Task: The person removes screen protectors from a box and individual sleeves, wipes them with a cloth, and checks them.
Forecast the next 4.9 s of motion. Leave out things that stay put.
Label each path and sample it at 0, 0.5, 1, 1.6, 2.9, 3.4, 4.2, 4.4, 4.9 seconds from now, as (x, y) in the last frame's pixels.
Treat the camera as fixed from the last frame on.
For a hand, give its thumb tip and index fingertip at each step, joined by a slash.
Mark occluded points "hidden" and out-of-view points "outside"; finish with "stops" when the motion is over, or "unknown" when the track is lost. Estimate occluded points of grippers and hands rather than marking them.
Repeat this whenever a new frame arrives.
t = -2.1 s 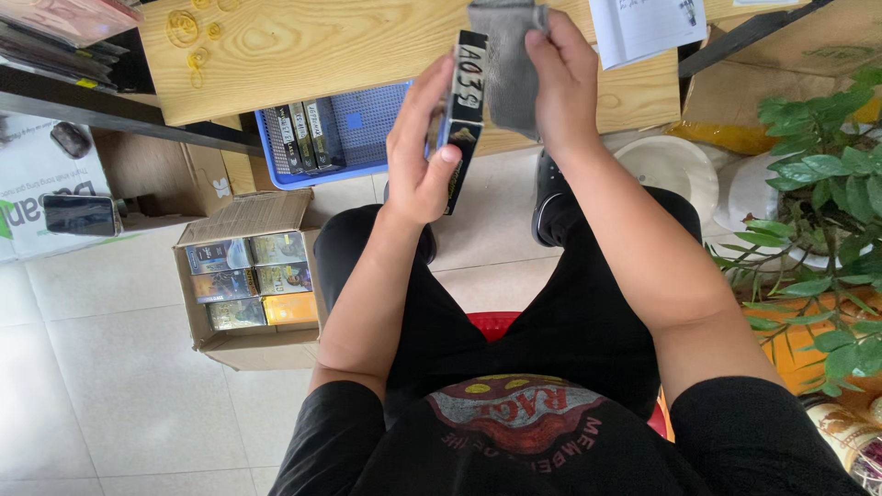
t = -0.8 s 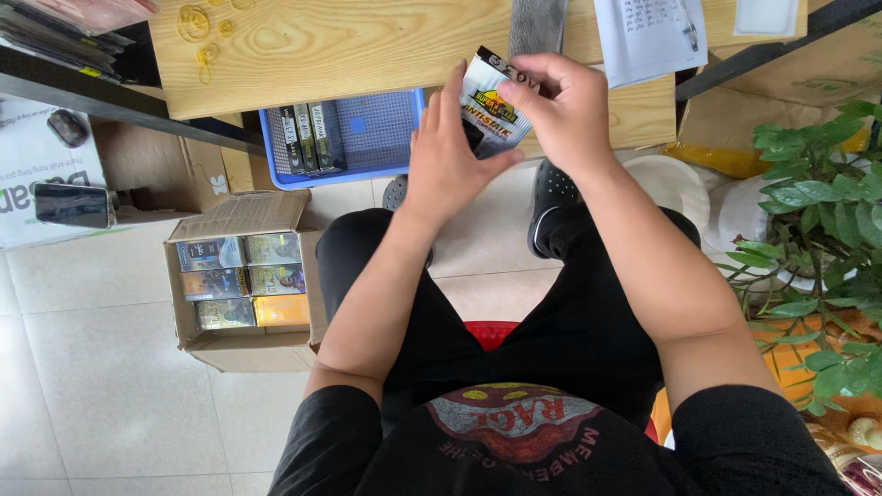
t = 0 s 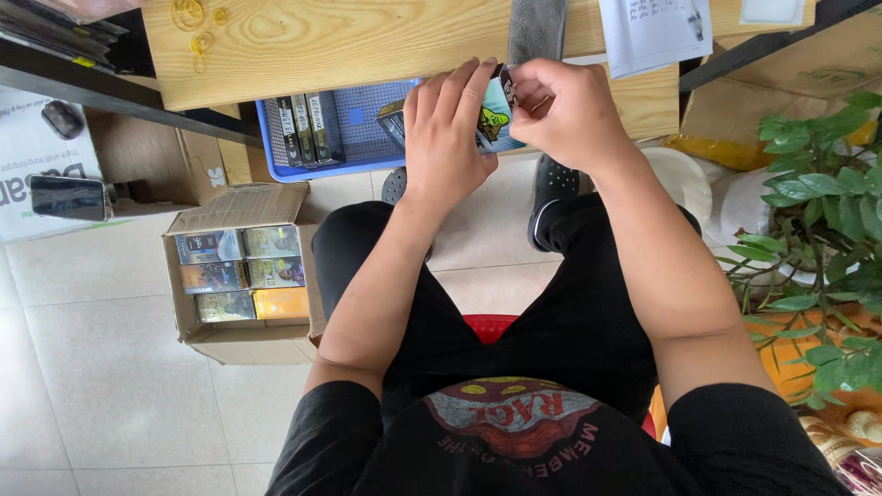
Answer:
anti-static screen protector box: (485, 113) (496, 123) (469, 106) (454, 91) (466, 107) (450, 37) (411, 32) (393, 28) (329, 26)
stack of sleeved screen protectors: hidden hidden hidden hidden hidden hidden (508, 55) (508, 48) (545, 11)
left hand: (482, 152)/(488, 63) (511, 163)/(488, 57) (493, 138)/(450, 44) (484, 124)/(407, 33) (476, 146)/(471, 49) (437, 78)/(370, 33) (365, 55)/(352, 52) (344, 56)/(341, 55) (299, 70)/(301, 66)
right hand: (519, 113)/(505, 84) (552, 75)/(522, 39) (507, 93)/(517, 103) (505, 87)/(499, 62) (486, 102)/(497, 105) (529, 38)/(541, 39) (496, 34)/(485, 36) (498, 34)/(496, 31) outside/(591, 7)

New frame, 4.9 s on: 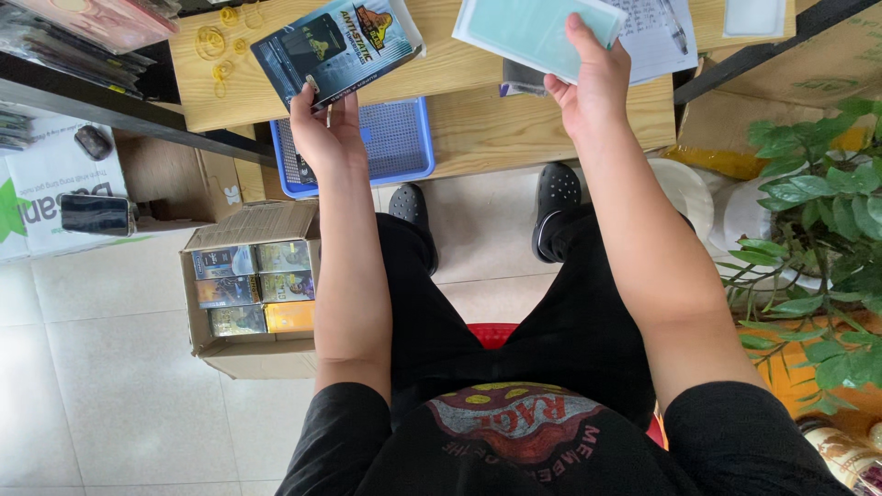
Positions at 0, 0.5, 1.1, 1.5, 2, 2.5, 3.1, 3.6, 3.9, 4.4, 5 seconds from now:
anti-static screen protector box: (338, 50) (307, 67) (297, 63) stops
stack of sleeved screen protectors: (535, 30) (531, 33) (493, 58) (450, 50) (385, 45) (398, 44) (413, 63) (380, 56) (364, 21) (368, 36) (366, 63)
left hand: (310, 90)/(312, 86) (313, 101)/(338, 105) (422, 84)/(369, 34) (493, 75)/(412, 37) (435, 57)/(363, 40) (448, 60)/(388, 54) (421, 99)/(447, 52) (409, 69)/(401, 56) (402, 47)/(330, 23) (397, 69)/(347, 38) (375, 60)/(341, 29)
right hand: (569, 18)/(578, 25) (558, 21)/(567, 24) (510, 55)/(515, 49) (481, 77)/(494, 40) (482, 84)/(483, 77) (477, 98)/(477, 91) (476, 85)/(473, 86) (472, 92)/(474, 95) (669, 479)/(621, 486) (693, 475)/(656, 453) (717, 492)/(655, 461)

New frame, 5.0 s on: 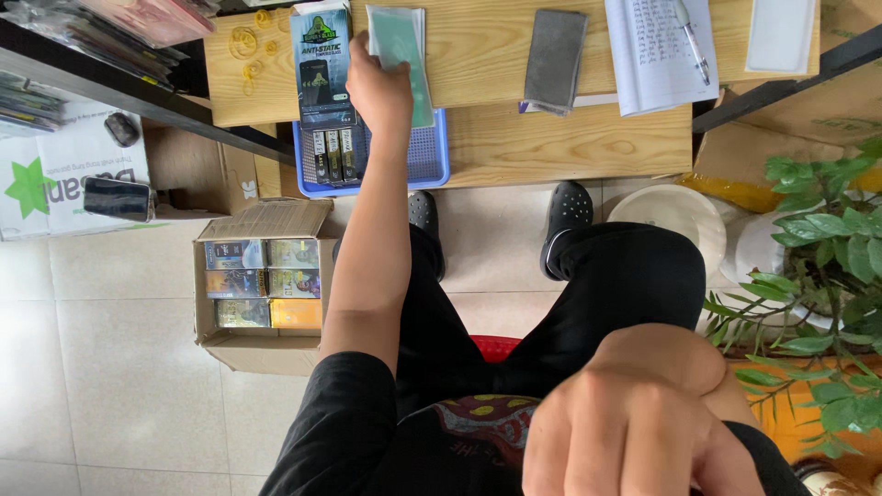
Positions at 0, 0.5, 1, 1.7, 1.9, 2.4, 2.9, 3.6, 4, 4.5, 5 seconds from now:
plain white paper sleeve: (404, 62) (441, 125) (473, 124) (550, 199) (556, 215) (547, 224) (535, 258) (514, 235) (509, 233) (523, 251) (537, 258)
green tempered glass screen protector: (404, 62) (441, 125) (475, 97) (576, 140) (630, 112) (647, 114) (582, 144) (572, 143) (572, 141) (590, 141) (601, 164)
left hand: (400, 66)/(369, 34) (446, 113)/(445, 111) (472, 128)/(471, 123) (536, 209)/(545, 195) (540, 226)/(555, 205) (536, 231)/(551, 213) (519, 192)/(585, 193) (505, 175)/(560, 193) (504, 168)/(557, 184) (502, 169)/(582, 194) (541, 261)/(590, 235)
right hand: outside/(657, 480) (471, 161)/(471, 176) (496, 143)/(496, 138) (638, 94)/(589, 50) (703, 69)/(622, 30) (729, 62)/(654, 31) (650, 105)/(608, 63) (611, 81)/(593, 72) (635, 99)/(608, 82) (644, 117)/(590, 74) (654, 148)/(573, 88)

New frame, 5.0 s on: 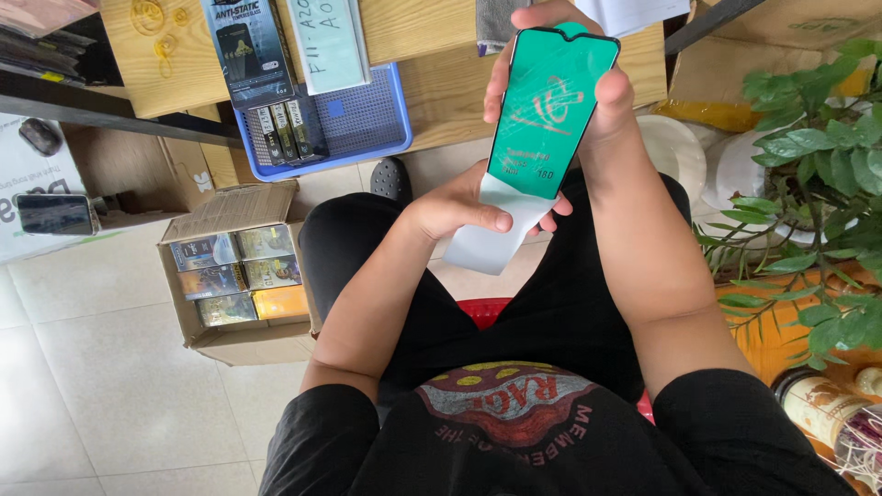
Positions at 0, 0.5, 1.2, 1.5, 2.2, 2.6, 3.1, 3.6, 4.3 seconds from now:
plain white paper sleeve: (496, 230) (483, 212) (412, 71) outside outside outside stops
green tempered glass screen protector: (549, 116) (486, 163) (410, 72) outside outside outside stops
white sleeve with handwriting: (328, 40) (328, 40) (328, 40) (328, 40) (328, 40) (305, 14) (305, 16) (313, 26) (350, 43)
left hand: (507, 227)/(558, 191) (455, 145)/(535, 135) (301, 47)/(330, 24) (448, 87)/(448, 73) (377, 58)/(354, 43) (347, 49)/(289, 17) (320, 58)/(286, 22) (293, 56)/(289, 29) (354, 68)/(308, 38)
right hand: (615, 85)/(519, 23) (519, 84)/(455, 81) (471, 100)/(466, 96) outside outside outside/(524, 4) (485, 167)/(489, 167) outside outside

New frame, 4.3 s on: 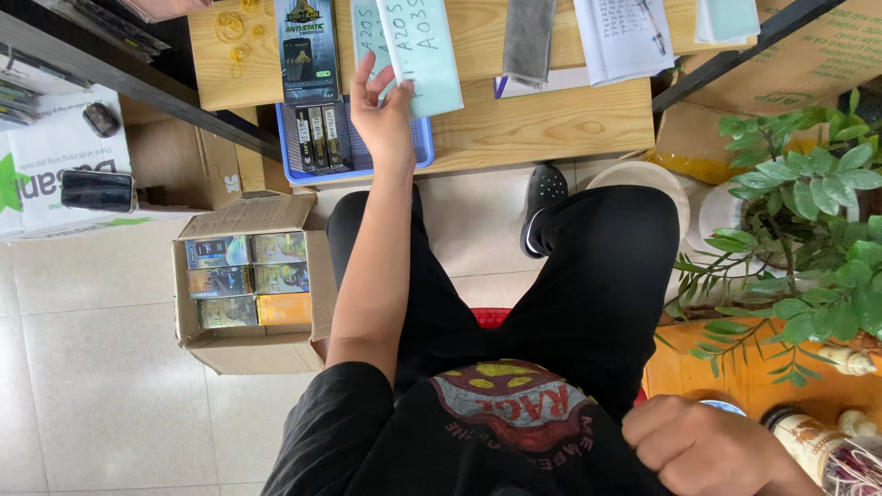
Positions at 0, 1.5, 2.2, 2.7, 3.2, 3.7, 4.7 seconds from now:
white sleeve with handwriting: (422, 50) (479, 76) (535, 140) (519, 137) (463, 41) (489, 4) (489, 4)
green tempered glass screen protector: (422, 50) (478, 109) (612, 68) (540, 103) (554, 79) (549, 80) (484, 109)
left hand: (405, 84)/(371, 57) (433, 95)/(515, 102) (511, 149)/(561, 169) (484, 110)/(545, 118) (423, 35)/(414, 68) (445, 37)/(426, 10) (450, 97)/(496, 88)
right hand: (744, 492)/(707, 470) (536, 102)/(502, 68) (689, 16)/outside (597, 47)/(551, 23) (610, 23)/(550, 11) (604, 20)/outside (506, 114)/(492, 52)

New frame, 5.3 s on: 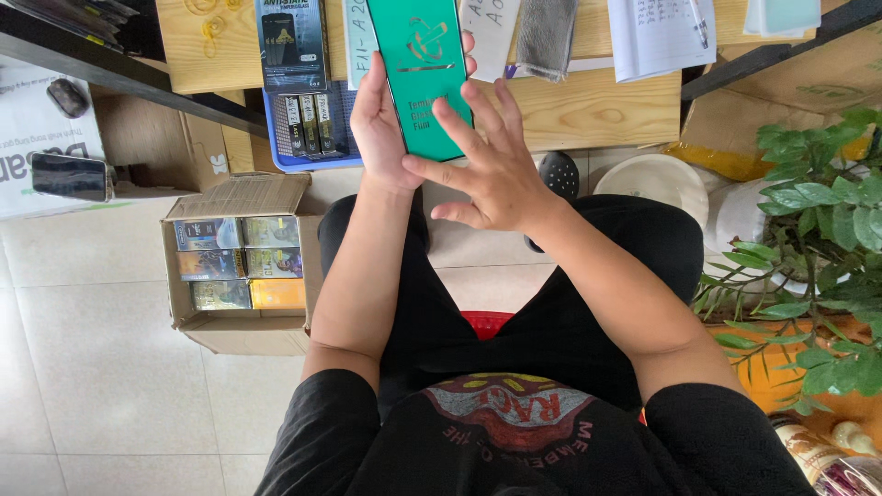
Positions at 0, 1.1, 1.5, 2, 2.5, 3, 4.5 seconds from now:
green tempered glass screen protector: (423, 72) (464, 89) (492, 117) (508, 132) (500, 122) (464, 100) (396, 66)
left hand: (377, 55)/(449, 32) (419, 69)/(485, 58) (454, 88)/(516, 87) (486, 103)/(533, 85) (458, 98)/(522, 93) (420, 72)/(479, 66) (337, 47)/(403, 10)
right hand: (438, 216)/(403, 160) (461, 224)/(424, 160) (494, 171)/(456, 104) (520, 140)/(514, 56) (545, 102)/(556, 21) (515, 146)/(510, 62) (485, 182)/(458, 121)

